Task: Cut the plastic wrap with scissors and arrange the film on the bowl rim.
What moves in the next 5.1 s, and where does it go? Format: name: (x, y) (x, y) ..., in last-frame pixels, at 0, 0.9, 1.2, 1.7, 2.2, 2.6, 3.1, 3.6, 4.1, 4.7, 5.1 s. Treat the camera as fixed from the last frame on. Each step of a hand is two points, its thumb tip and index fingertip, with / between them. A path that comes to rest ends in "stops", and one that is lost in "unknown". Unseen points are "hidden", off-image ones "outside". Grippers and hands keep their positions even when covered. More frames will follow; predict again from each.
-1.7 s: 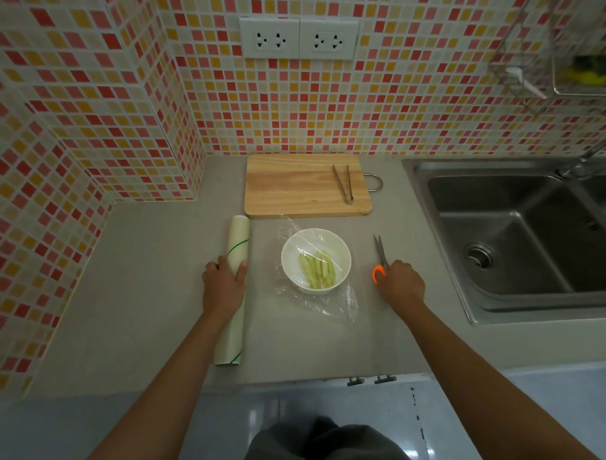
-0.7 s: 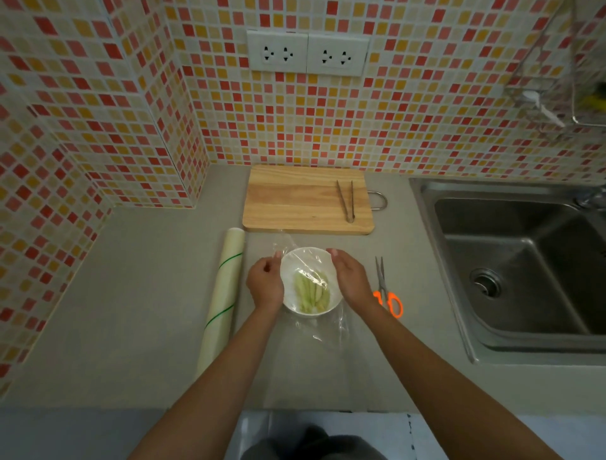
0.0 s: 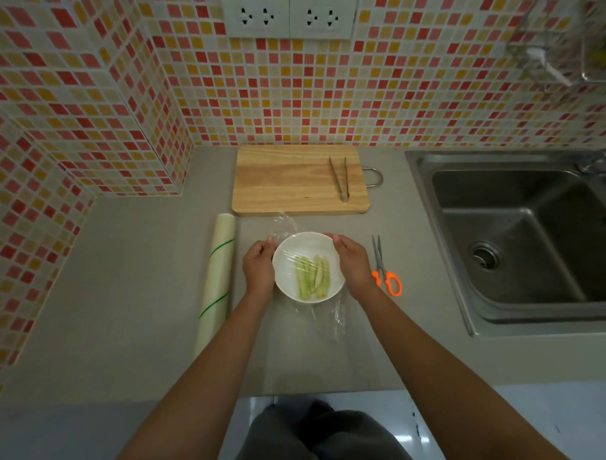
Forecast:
white bowl of green vegetable sticks: (309, 267) (311, 270) (311, 270) (311, 272) (311, 271) (313, 271) (313, 276) (315, 279) (314, 280) (314, 281) (319, 275)
clear plastic wrap sheet: (310, 272) (311, 275) (311, 275) (311, 275) (312, 275) (313, 275) (312, 280) (313, 283) (313, 284) (313, 284) (318, 279)
left hand: (270, 238)/(276, 254) (280, 243)/(280, 236) (281, 244)/(274, 242) (284, 242)/(288, 244) (282, 249)/(275, 239) (264, 241)/(272, 229) (275, 241)/(282, 226) (282, 243)/(288, 230) (283, 245)/(288, 230) (281, 241)/(290, 229) (275, 235)/(285, 263)
right hand: (336, 238)/(322, 238) (337, 240)/(323, 241) (338, 241)/(323, 241) (337, 241)/(323, 241) (338, 241)/(323, 242) (343, 242)/(329, 241) (340, 231)/(331, 245) (314, 235)/(318, 245) (333, 220)/(325, 224) (319, 237)/(306, 245) (342, 244)/(328, 243)

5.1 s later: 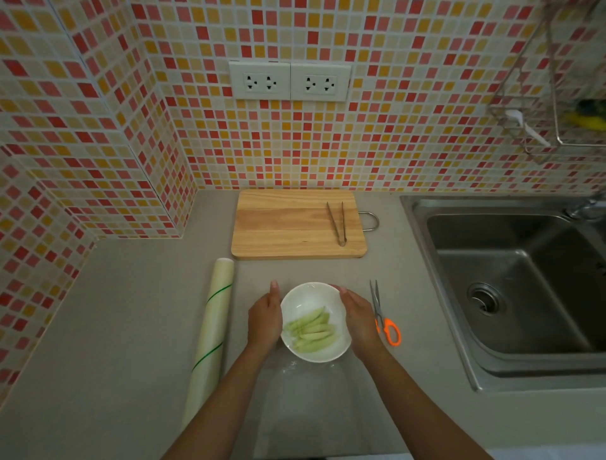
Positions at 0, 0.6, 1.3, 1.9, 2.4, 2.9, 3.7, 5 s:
white bowl of green vegetable sticks: (316, 322) (316, 324) (317, 325) (316, 324) (315, 325) (311, 327) (311, 324) (306, 333)
left hand: (272, 282)/(283, 309) (274, 274)/(284, 306) (279, 293)/(273, 294) (282, 292)/(285, 276) (281, 277)/(298, 272) (270, 299)/(274, 283) (261, 301)/(273, 289) (289, 284)/(295, 285)
right hand: (340, 291)/(326, 290) (341, 293)/(327, 293) (342, 293)/(327, 292) (344, 295)/(329, 293) (348, 283)/(322, 304) (317, 282)/(304, 288) (331, 283)/(317, 282) (323, 287)/(306, 294)

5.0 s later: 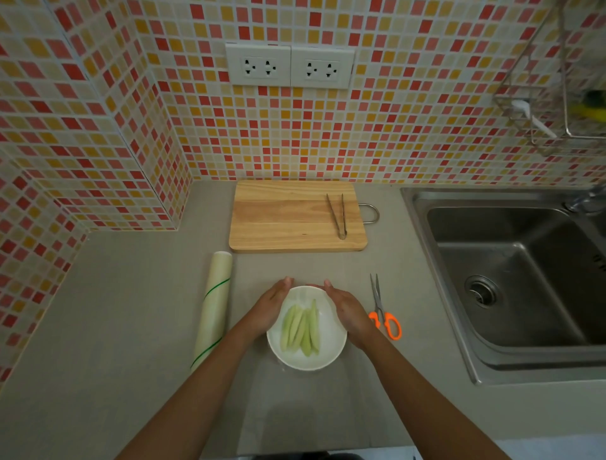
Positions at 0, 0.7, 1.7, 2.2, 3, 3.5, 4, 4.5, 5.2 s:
white bowl of green vegetable sticks: (307, 327) (304, 322) (304, 308) (310, 302) (309, 306) (304, 303) (307, 296) stops
clear plastic wrap sheet: (307, 327) (304, 322) (304, 308) (310, 302) (309, 306) (304, 303) (307, 296) stops
left hand: (289, 278)/(295, 278) (259, 332)/(262, 316) (265, 312)/(276, 304) (272, 297)/(279, 301) (270, 279)/(291, 275) (268, 272)/(288, 271) (238, 274)/(261, 262) (253, 273)/(291, 268) (271, 302)/(273, 289)
right hand: (324, 281)/(306, 288) (340, 294)/(329, 292) (336, 291)/(319, 292) (342, 285)/(330, 281) (347, 265)/(311, 279) (340, 261)/(315, 266) (364, 261)/(338, 260) (354, 279)/(323, 278) (362, 273)/(328, 273)

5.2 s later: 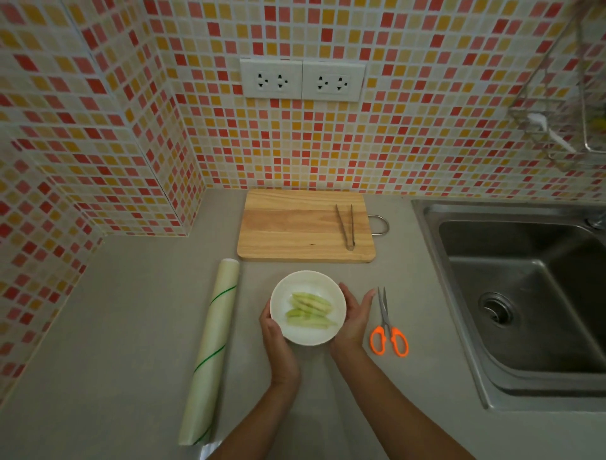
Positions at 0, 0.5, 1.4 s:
white bowl of green vegetable sticks: (308, 307) (309, 302) (311, 293)
clear plastic wrap sheet: (308, 307) (309, 302) (311, 292)
left hand: (273, 312)/(277, 299) (253, 285)/(284, 274) (252, 271)/(292, 271)
right hand: (369, 286)/(334, 284) (350, 304)/(340, 293) (364, 282)/(332, 279)

